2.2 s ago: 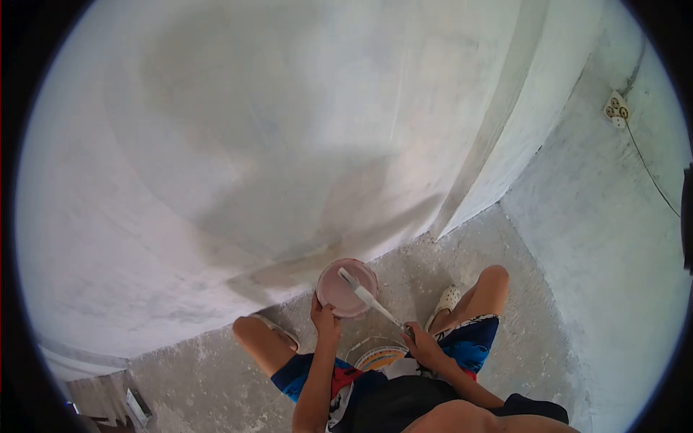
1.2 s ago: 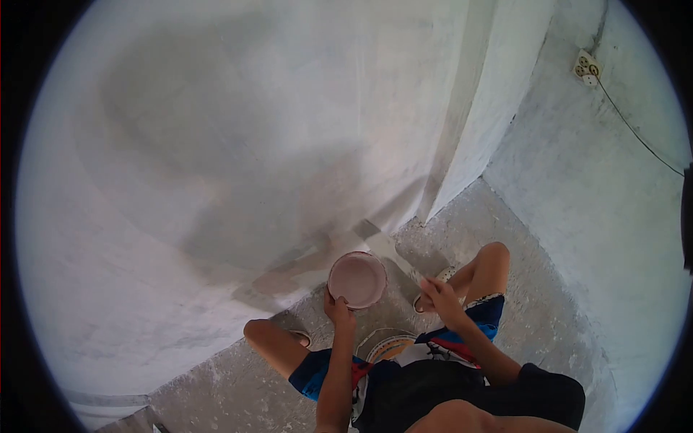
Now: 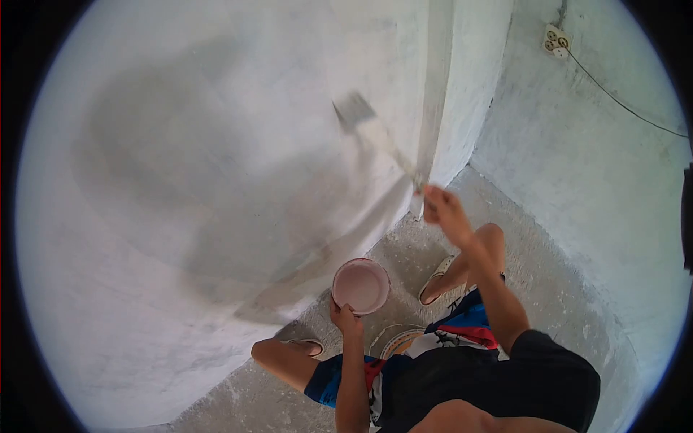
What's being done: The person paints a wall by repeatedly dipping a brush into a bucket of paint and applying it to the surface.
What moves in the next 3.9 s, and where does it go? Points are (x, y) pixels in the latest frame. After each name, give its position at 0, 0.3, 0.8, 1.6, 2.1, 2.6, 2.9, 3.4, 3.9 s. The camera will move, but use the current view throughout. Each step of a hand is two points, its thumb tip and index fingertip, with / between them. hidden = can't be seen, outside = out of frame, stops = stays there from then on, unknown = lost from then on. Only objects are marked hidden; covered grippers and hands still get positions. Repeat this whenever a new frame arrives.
white paintbrush: (382, 139) (382, 220) (381, 218) (363, 214) (368, 243) (376, 145) (348, 222) (364, 249) (356, 186)
right hand: (428, 188)/(415, 197) (413, 246)/(407, 254) (409, 236)/(406, 248) (396, 248)/(392, 258) (395, 260)/(398, 272) (423, 221)/(408, 236) (387, 259)/(388, 265) (391, 266)/(393, 277) (404, 244)/(394, 258)

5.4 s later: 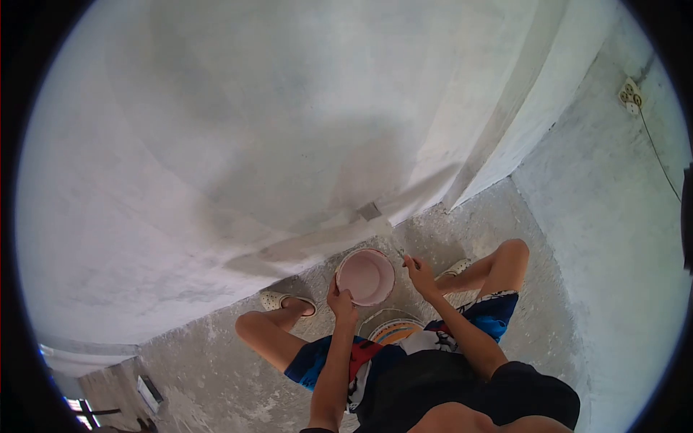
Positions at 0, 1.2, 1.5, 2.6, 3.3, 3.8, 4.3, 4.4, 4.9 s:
small paint bucket: (365, 277) (358, 273) (353, 271) (304, 303) (305, 318) (307, 316) (302, 320) (301, 320) (307, 319)
white paintbrush: (386, 229) (377, 288) (371, 291) (344, 321) (296, 280) (205, 257) (304, 269) (316, 271) (288, 260)
left hand: (350, 293)/(337, 272) (346, 289)/(334, 267) (343, 288)/(331, 267) (300, 324)/(280, 311) (301, 337)/(282, 326) stops
right hand: (407, 257)/(406, 265) (404, 299)/(406, 309) (396, 300)/(398, 311) (376, 329)/(382, 327) (324, 299)/(321, 304) (260, 293)/(251, 286) (335, 289)/(340, 287) (344, 290)/(351, 288) (323, 279)/(319, 285)

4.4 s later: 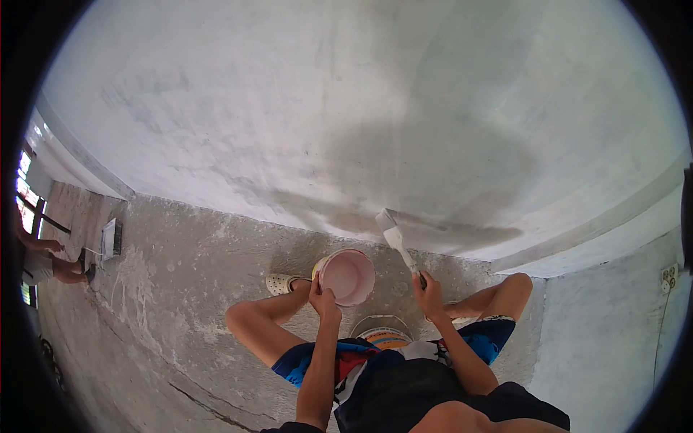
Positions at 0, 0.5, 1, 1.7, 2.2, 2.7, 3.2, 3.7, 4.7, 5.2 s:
white paintbrush: (400, 245) (414, 218) (412, 210) (416, 218) (413, 208) (424, 200) (446, 143) (398, 196) (375, 252) (369, 201)
right hand: (413, 275)/(416, 278) (435, 252)/(421, 256) (426, 258)/(423, 259) (436, 253)/(422, 259) (435, 260)/(423, 261) (455, 247)/(435, 249) (469, 229)/(447, 225) (429, 247)/(410, 249) (387, 272)/(389, 278) (395, 254)/(388, 262)

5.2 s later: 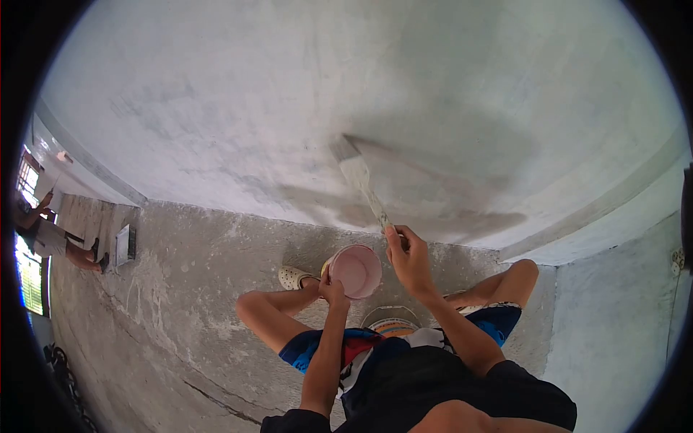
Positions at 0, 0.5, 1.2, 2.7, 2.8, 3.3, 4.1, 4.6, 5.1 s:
white paintbrush: (364, 184) (392, 250) (371, 278) (352, 227) (347, 223) (344, 141) (361, 233) (352, 198) (362, 104)
left hand: (339, 282)/(329, 264) (337, 280)/(327, 261) (340, 276)/(332, 255) (333, 273)/(321, 259) (332, 272)/(320, 260) (335, 271)/(321, 258) (327, 282)/(315, 269) stops
right hand: (389, 231)/(385, 241) (410, 275)/(410, 283) (391, 290)/(388, 302) (369, 263)/(363, 270) (361, 253)/(355, 261) (379, 168)/(354, 174) (371, 242)/(368, 253) (367, 211)/(360, 221) (402, 147)/(371, 164)

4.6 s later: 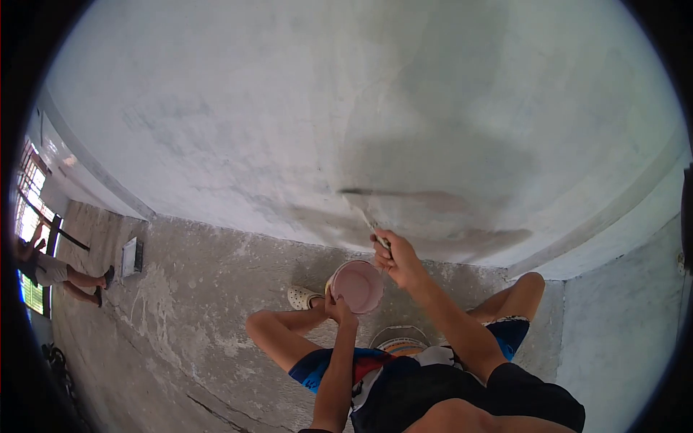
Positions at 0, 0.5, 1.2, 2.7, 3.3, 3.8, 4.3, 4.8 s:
white paintbrush: (365, 218) (381, 127) (340, 227) (394, 223) (382, 237) (379, 241) (368, 238) (398, 243)
right hand: (380, 230)/(373, 240) (419, 168)/(389, 183) (355, 250)/(349, 261) (413, 242)/(403, 256) (395, 263)/(397, 273) (393, 257)/(391, 269) (385, 260)/(387, 271) (410, 262)/(408, 276)

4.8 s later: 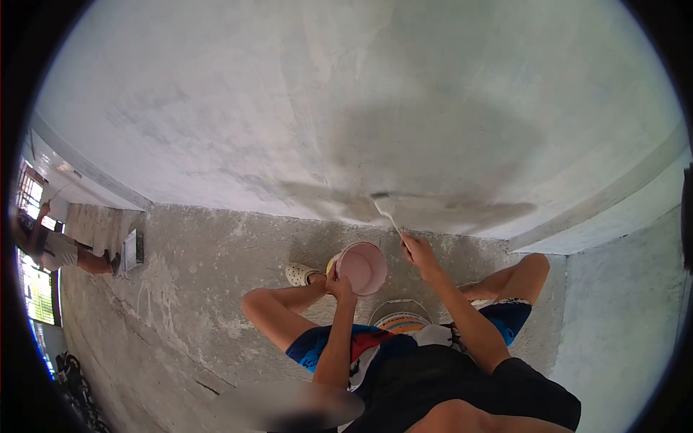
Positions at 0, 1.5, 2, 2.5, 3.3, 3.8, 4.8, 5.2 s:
small paint bucket: (360, 268) (449, 274) (507, 235) (499, 231) (520, 232) (535, 230) (483, 267) (453, 280)
white paintbrush: (391, 218) (467, 288) (521, 244) (538, 251) (623, 223) hidden (605, 203) (678, 168)
left hand: (344, 276)/(335, 259) (435, 262)/(430, 253) (491, 219)/(487, 206) (485, 209)/(476, 201) (508, 204)/(497, 197) (528, 201)/(520, 197) (470, 249)/(462, 245) (437, 266)/(431, 260)
right hand: (404, 237)/(403, 251) (479, 311)/(476, 300) (537, 279)/(531, 263) (559, 277)/(556, 268) (637, 263)/(639, 247) unknown

